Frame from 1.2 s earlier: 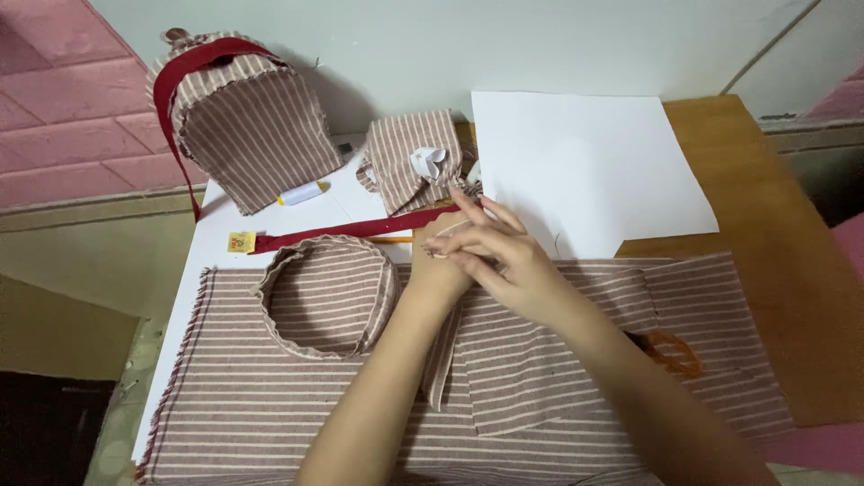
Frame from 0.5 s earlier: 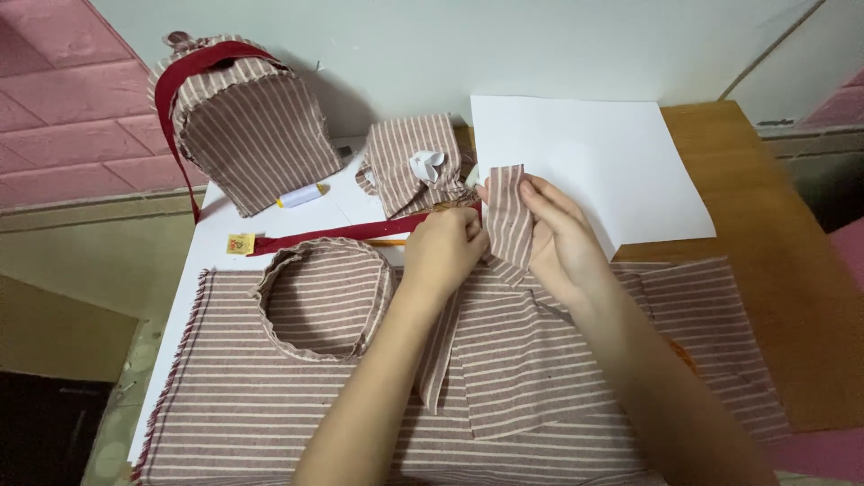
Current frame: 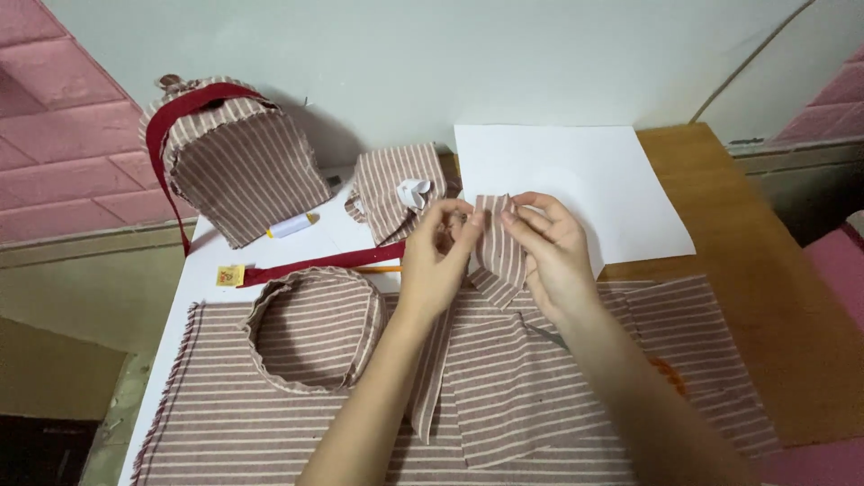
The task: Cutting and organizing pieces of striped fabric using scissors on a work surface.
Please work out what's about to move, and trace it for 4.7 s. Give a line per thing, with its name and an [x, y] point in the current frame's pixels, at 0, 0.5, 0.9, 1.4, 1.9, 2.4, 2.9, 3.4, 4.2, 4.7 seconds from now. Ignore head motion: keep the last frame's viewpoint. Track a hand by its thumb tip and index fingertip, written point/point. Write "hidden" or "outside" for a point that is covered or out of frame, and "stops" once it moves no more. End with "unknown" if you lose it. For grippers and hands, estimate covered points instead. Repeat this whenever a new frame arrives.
striped fabric strip: [498, 246] [495, 242] [488, 235] [492, 244] [506, 243] [500, 248] [495, 258] [493, 262] [508, 261] [499, 264]
left hand: [480, 217]/[473, 214] [471, 214]/[466, 223] [485, 219]/[481, 215] [486, 217]/[480, 208] [485, 221]/[489, 220] [481, 217]/[484, 213] [479, 224]/[481, 217] [487, 220]/[492, 216] [494, 234]/[498, 226] [487, 220]/[486, 217]
right hand: [506, 215]/[515, 198] [505, 219]/[526, 184] [498, 227]/[516, 188] [495, 222]/[499, 205] [517, 201]/[523, 189] [510, 218]/[501, 195] [509, 221]/[491, 200] [511, 228]/[487, 206] [511, 212]/[501, 212] [492, 230]/[483, 220]

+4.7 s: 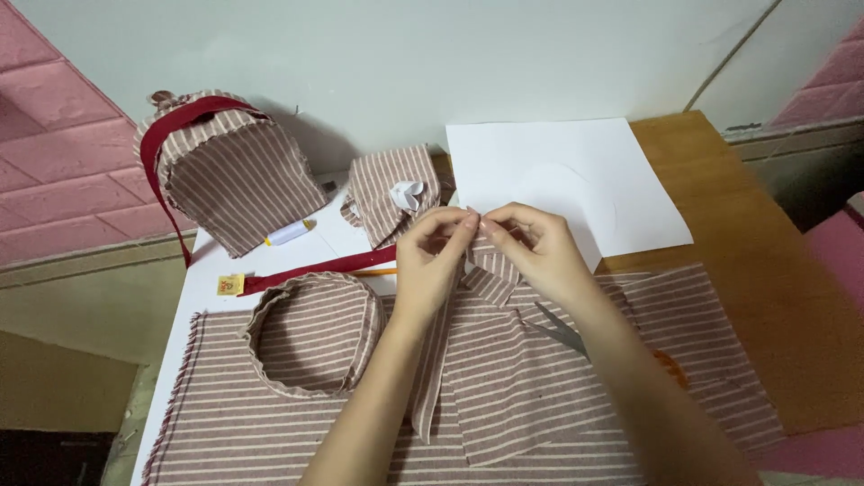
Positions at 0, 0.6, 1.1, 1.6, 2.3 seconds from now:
striped fabric strip: [491, 262] [490, 260] [486, 263] [505, 251] [513, 264]
left hand: [477, 219]/[477, 215] [472, 215]/[471, 214] [461, 215]/[458, 210] [487, 225]/[486, 219] [498, 248]/[499, 236]
right hand: [483, 228]/[473, 219] [484, 236]/[476, 222] [478, 252]/[482, 233] [501, 212]/[506, 204] [512, 200]/[515, 195]

